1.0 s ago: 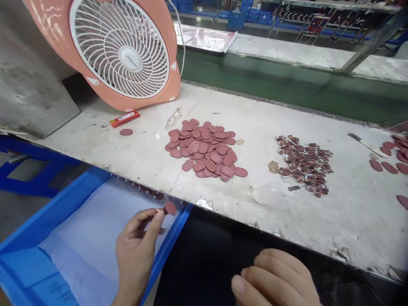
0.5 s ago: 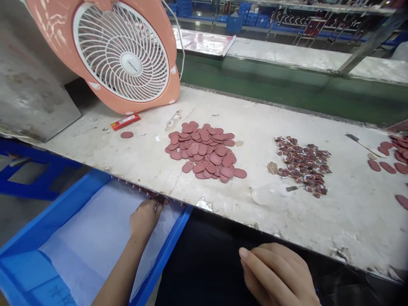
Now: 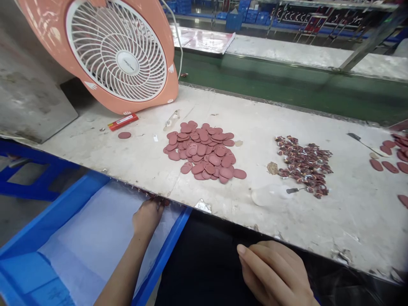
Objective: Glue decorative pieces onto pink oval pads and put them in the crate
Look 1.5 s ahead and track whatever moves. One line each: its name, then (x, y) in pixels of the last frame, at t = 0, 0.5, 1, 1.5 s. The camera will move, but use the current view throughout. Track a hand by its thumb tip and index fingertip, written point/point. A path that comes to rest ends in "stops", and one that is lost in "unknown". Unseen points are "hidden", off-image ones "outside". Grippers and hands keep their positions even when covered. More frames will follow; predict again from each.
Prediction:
clear plastic glue bottle: (267, 196) (267, 196) (290, 209) (300, 226)
pink oval pad: hidden hidden (231, 168) (271, 240)
left hand: (164, 204)/(160, 203) (157, 201)/(153, 200) (230, 175)/(232, 170) (272, 244)/(266, 246)
right hand: (249, 255)/(241, 251) (278, 220)/(291, 209) (272, 209)/(279, 197) (275, 239)/(278, 224)

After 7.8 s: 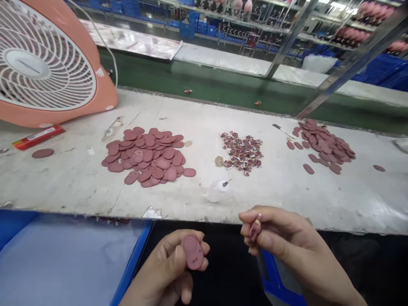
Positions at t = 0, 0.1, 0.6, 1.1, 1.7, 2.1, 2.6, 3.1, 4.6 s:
pink oval pad: (193, 252) (196, 259) (193, 258) (196, 256) (193, 253) (194, 249) (195, 251) (194, 250) (185, 248)
small painted figurine: (255, 229) (236, 243) (207, 244) (203, 251) (199, 253) (198, 251) (202, 264) (203, 268) (189, 243)
left hand: (189, 243)/(201, 238) (193, 250)/(205, 243) (189, 250)/(199, 263) (196, 244)/(201, 257) (194, 239)/(201, 256) (194, 236)/(202, 250) (196, 246)/(204, 261) (196, 248)/(204, 255) (179, 233)/(194, 246)
right hand: (252, 234)/(241, 219) (234, 252)/(228, 232) (208, 259)/(205, 242) (211, 256)/(201, 256) (209, 255)/(199, 258) (209, 251)/(201, 255) (215, 259)/(201, 261) (214, 261)/(203, 263) (200, 250)/(185, 238)

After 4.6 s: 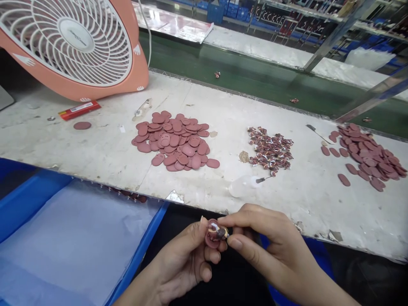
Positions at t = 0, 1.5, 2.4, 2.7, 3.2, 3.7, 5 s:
pink oval pad: (212, 235) (207, 235) (224, 278) (208, 253) (212, 247) (211, 244) (217, 242)
small painted figurine: (218, 231) (237, 218) (208, 223) (250, 231) (228, 243) (222, 245) (223, 252)
left hand: (208, 219)/(219, 235) (207, 228)/(226, 227) (229, 277)/(232, 281) (209, 244)/(216, 243) (210, 233)/(216, 247) (211, 231)/(219, 244) (222, 232)/(223, 245)
right hand: (230, 241)/(217, 226) (235, 227)/(234, 217) (211, 233)/(207, 223) (245, 240)/(244, 227) (228, 252)/(226, 242) (226, 250)/(222, 245) (233, 251)/(223, 248)

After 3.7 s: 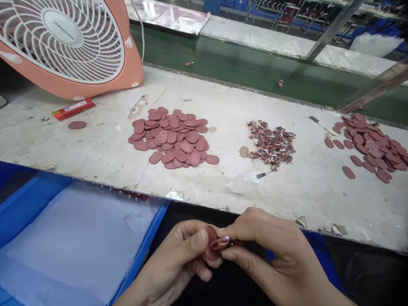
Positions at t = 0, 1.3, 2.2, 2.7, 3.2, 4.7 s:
pink oval pad: (211, 243) (216, 241) (217, 233) (215, 232) (205, 228) (134, 200)
small painted figurine: (221, 244) (223, 251) (224, 242) (221, 239) (208, 224) (125, 207)
left hand: (210, 229)/(219, 242) (222, 230)/(224, 243) (220, 225)/(224, 235) (218, 223)/(222, 233) (201, 215)/(210, 223) (131, 208)/(128, 209)
right hand: (226, 249)/(221, 244) (233, 250)/(222, 247) (234, 243)/(223, 241) (231, 241)/(222, 241) (233, 240)/(229, 215) (204, 259)/(195, 245)

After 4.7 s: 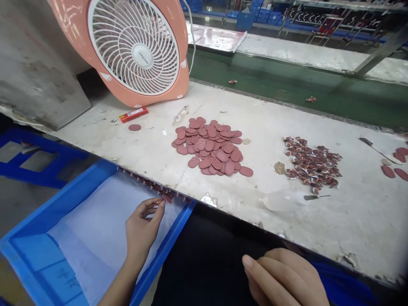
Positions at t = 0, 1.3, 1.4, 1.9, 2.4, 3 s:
clear plastic glue bottle: (283, 201) (283, 201) (283, 201) (296, 208) (299, 227) (310, 238)
pink oval pad: hidden hidden hidden (217, 164) (283, 250) (284, 242)
left hand: (166, 203)/(162, 203) (157, 193)/(152, 190) (153, 189)/(146, 182) (217, 166)/(219, 160) (277, 246)/(294, 242) (287, 259)/(288, 233)

